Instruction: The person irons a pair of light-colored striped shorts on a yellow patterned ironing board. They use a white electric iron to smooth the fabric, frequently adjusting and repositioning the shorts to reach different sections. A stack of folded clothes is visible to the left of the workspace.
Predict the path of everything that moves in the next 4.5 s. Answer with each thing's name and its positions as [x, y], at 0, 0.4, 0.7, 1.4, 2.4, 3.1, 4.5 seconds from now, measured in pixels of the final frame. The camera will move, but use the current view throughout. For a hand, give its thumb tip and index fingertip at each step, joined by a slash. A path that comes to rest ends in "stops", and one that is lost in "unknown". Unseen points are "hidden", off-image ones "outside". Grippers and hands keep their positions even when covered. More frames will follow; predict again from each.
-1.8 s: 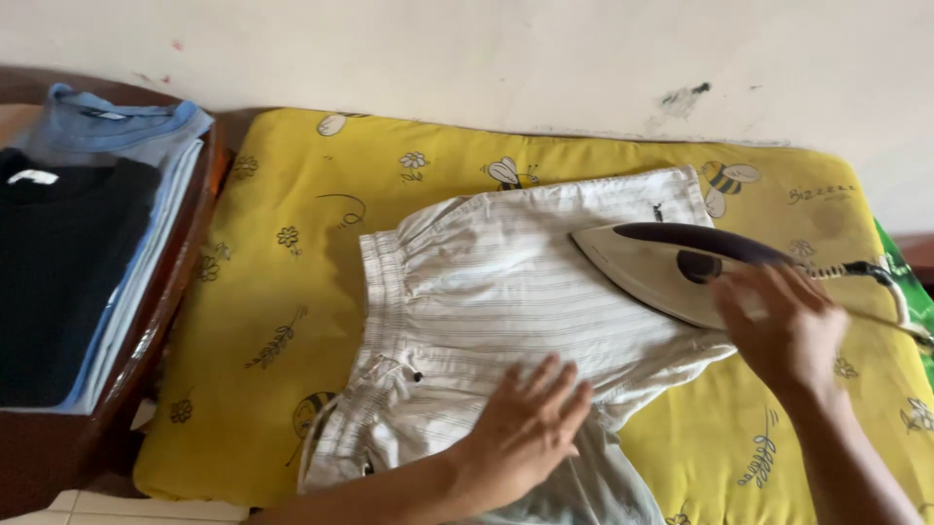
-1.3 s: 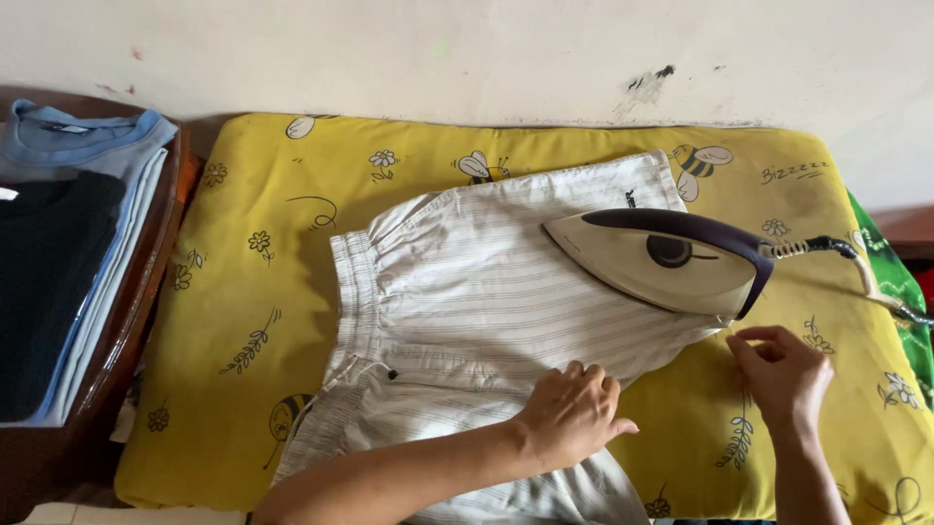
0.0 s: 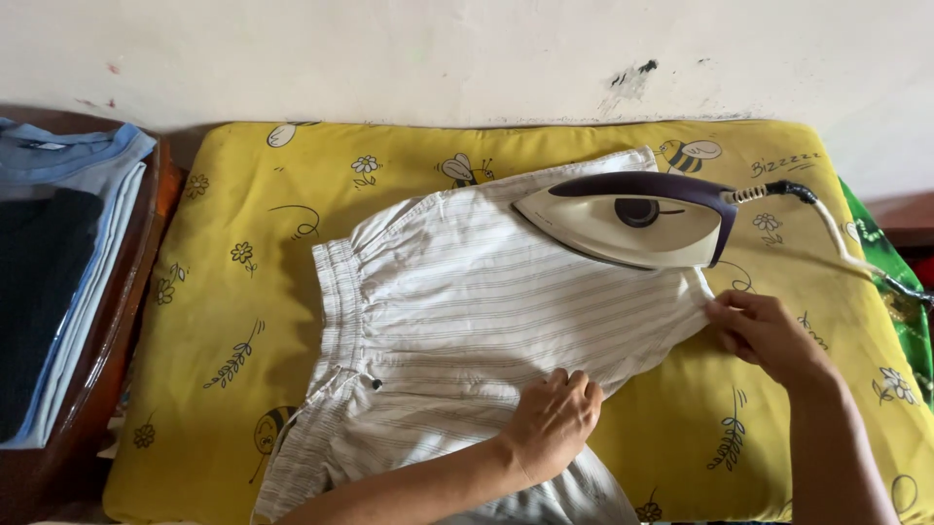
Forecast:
white and purple electric iron: [632, 220] [632, 220] [632, 220] [632, 220] [683, 310] [687, 338] [583, 357]
light striped shorts: [467, 343] [468, 342] [470, 340] [470, 337] [473, 344] [472, 345] [481, 325]
left hand: [577, 405]/[579, 408] [590, 414]/[593, 420] [588, 425]/[607, 403] [648, 412]/[671, 358] [629, 459]/[629, 467] [544, 446]/[552, 453] [460, 303]/[451, 299]
right hand: [704, 314]/[705, 330] [693, 311]/[720, 340] [692, 320]/[717, 327] [694, 312]/[725, 323] [631, 292]/[674, 279] [647, 393]/[682, 365] [539, 364]/[580, 344]

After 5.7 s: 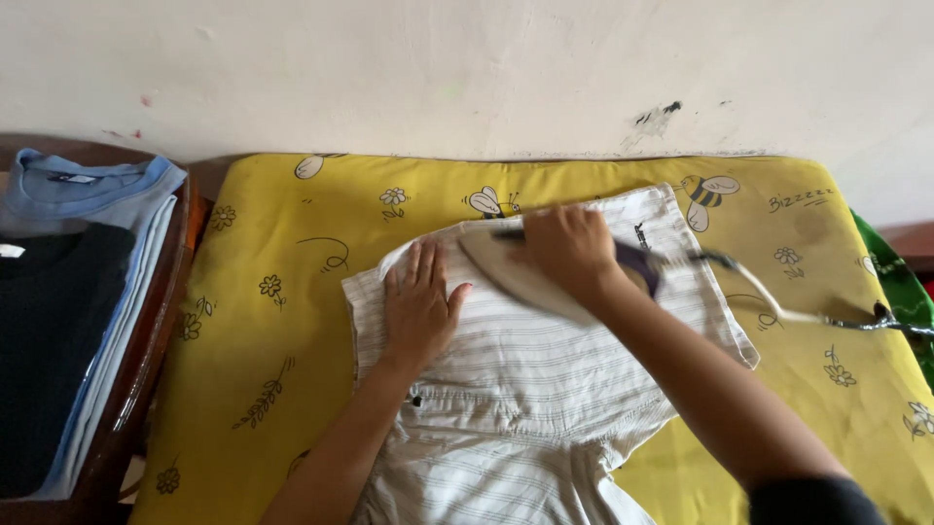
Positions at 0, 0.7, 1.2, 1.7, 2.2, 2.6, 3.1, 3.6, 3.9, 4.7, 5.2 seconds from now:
white and purple electric iron: [558, 267] [693, 235] [710, 409] [606, 252] [635, 412] [545, 252] [574, 371] [478, 306] [504, 367] [718, 421] [485, 399]
light striped shorts: [518, 365] [522, 362] [516, 362] [507, 365] [501, 368] [505, 370] [494, 371] [498, 372] [498, 373] [498, 375] [490, 369]
left hand: [470, 286]/[440, 246] [469, 285]/[441, 246] [360, 270]/[340, 279] [379, 290]/[356, 261] [373, 290]/[361, 261] [369, 291]/[361, 270] [367, 289]/[362, 274] [364, 288]/[359, 273] [371, 292]/[360, 276] [361, 288]/[356, 282] [358, 289]/[355, 281]
right hand: [519, 248]/[536, 227] [637, 222]/[678, 202] [691, 376]/[664, 325] [581, 197]/[579, 179] [617, 362]/[605, 327] [515, 199]/[510, 178] [550, 330]/[531, 294] [449, 267]/[429, 247] [475, 326]/[456, 298] [699, 414]/[655, 384] [470, 408]/[423, 398]

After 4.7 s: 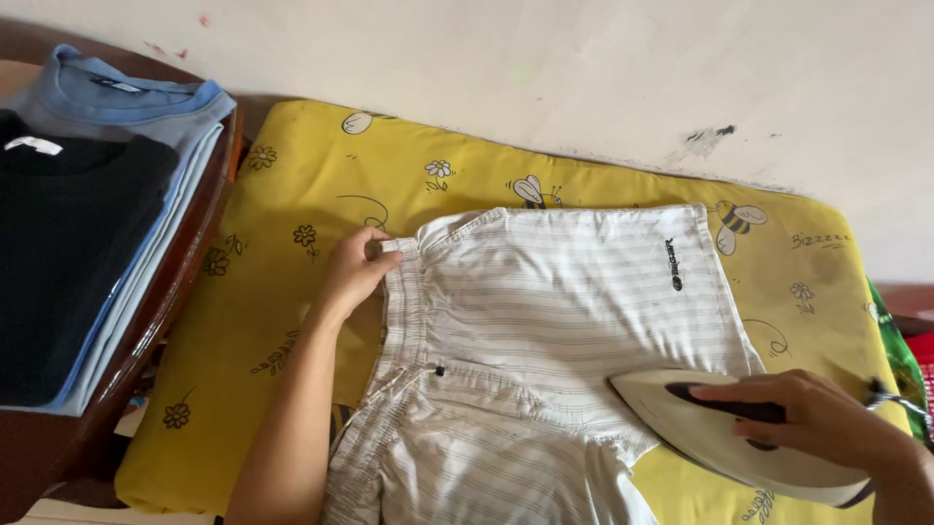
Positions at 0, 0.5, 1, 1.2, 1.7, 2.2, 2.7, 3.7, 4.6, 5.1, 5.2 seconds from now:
white and purple electric iron: [741, 433] [534, 378] [714, 416] [621, 304] [606, 316] [526, 225] [506, 283] [616, 232] [693, 252] [767, 402] [760, 355]
right hand: [723, 424]/[681, 391] [516, 386]/[467, 370] [694, 384]/[667, 335] [612, 269]/[592, 245] [581, 273]/[563, 245] [497, 187]/[485, 161] [476, 252]/[457, 227] [599, 188]/[590, 169] [689, 197]/[681, 180] [756, 349]/[749, 312] [752, 300]/[746, 277]

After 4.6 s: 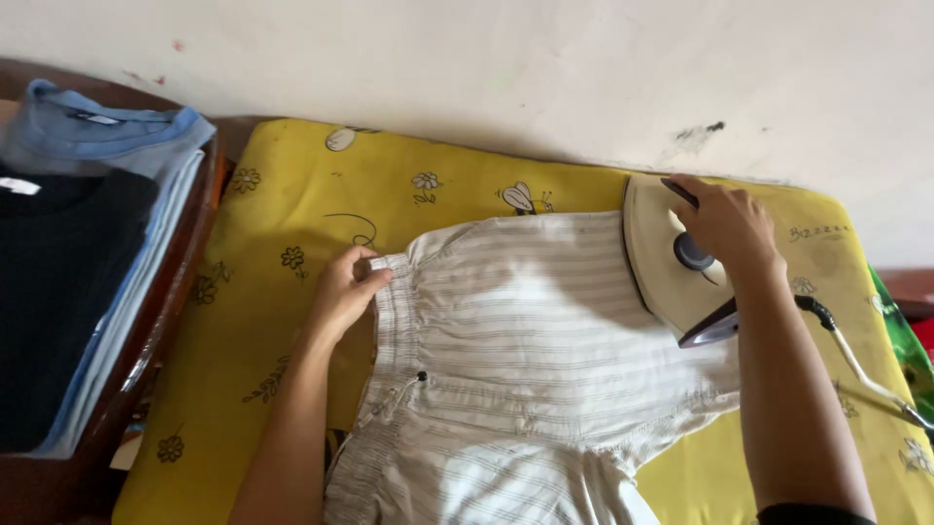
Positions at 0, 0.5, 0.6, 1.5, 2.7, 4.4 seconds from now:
white and purple electric iron: [686, 260] [767, 415] [757, 365] [678, 396] [888, 353] [888, 353]
light striped shorts: [518, 362] [517, 362] [517, 361] [522, 374] [567, 369] [602, 110]
left hand: [390, 273]/[384, 269] [389, 274]/[383, 269] [388, 274]/[384, 268] [403, 362]/[385, 263] [451, 423]/[424, 327] [347, 114]/[330, 110]
right hand: [681, 200]/[673, 182] [757, 355]/[748, 316] [751, 304]/[743, 279] [645, 404]/[677, 376] [578, 413]/[575, 381] outside/[915, 140]

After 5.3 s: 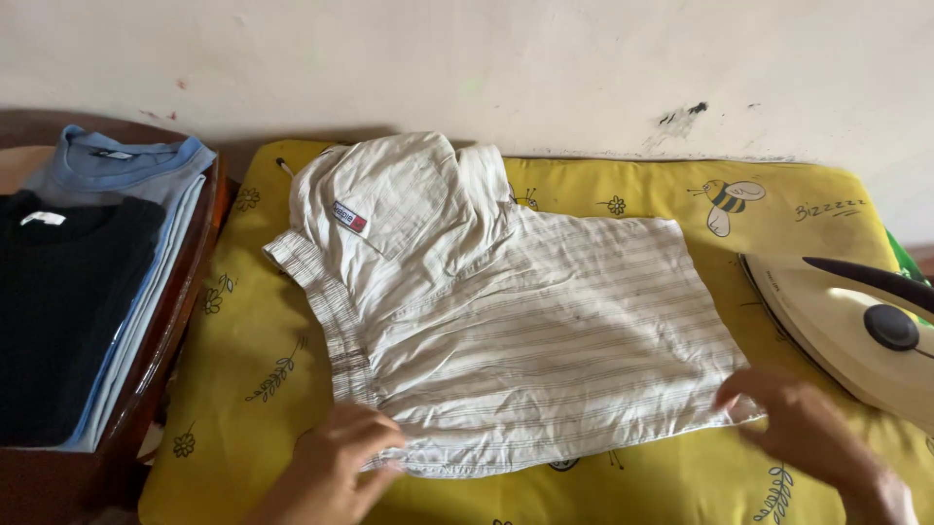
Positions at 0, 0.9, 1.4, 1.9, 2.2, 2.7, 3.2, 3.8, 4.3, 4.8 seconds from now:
white and purple electric iron: [861, 332] [861, 332] [861, 332] [861, 332] [857, 326] [655, 319] [636, 320] [643, 326] [693, 392] [693, 392]
light striped shorts: [496, 314] [502, 327] [501, 329] [501, 326] [496, 328] [494, 327] [487, 325] [479, 322] [476, 318] [477, 315]
left hand: [394, 474]/[403, 447] [566, 267]/[548, 226] [564, 265]/[536, 223] [565, 269]/[536, 223] [564, 259]/[537, 213] [509, 215]/[509, 196] [498, 211]/[505, 182] [539, 221]/[541, 185] [608, 230]/[614, 207] [598, 227]/[597, 229]
right hand: [735, 428]/[720, 410] [667, 222]/[684, 227] [691, 220]/[699, 232] [681, 253]/[711, 213] [828, 286]/[888, 277] [625, 307]/[654, 285] [600, 310]/[632, 288] [607, 296]/[645, 288] [673, 236]/[655, 221] [666, 236]/[666, 238]

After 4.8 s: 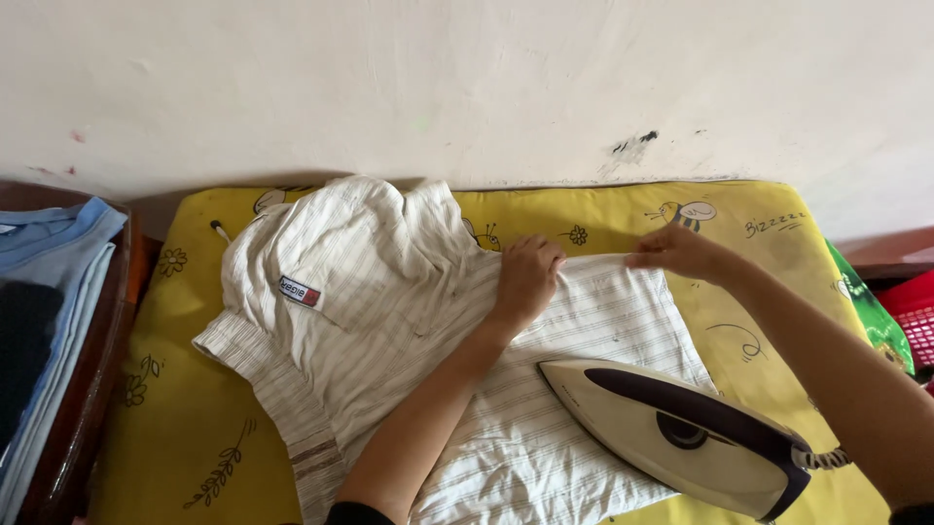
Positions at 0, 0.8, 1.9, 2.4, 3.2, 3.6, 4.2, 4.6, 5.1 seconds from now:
white and purple electric iron: [677, 436] [677, 436] [677, 436] [666, 434] [676, 360] [675, 377] [707, 451] [702, 439] [698, 360]
left hand: [562, 262]/[561, 264] [592, 256]/[595, 258] [583, 259]/[581, 262] [575, 254]/[577, 261] [579, 259]/[579, 247] [575, 255]/[578, 234] [654, 261]/[616, 269] [645, 254]/[644, 264] [601, 225]/[612, 212]
right hand: [630, 266]/[630, 268] [636, 257]/[634, 239] [634, 259]/[641, 261] [627, 397]/[601, 347] [650, 286]/[647, 277] [647, 304]/[646, 292] [681, 386]/[677, 347] [682, 380]/[683, 344] [676, 287]/[676, 271]

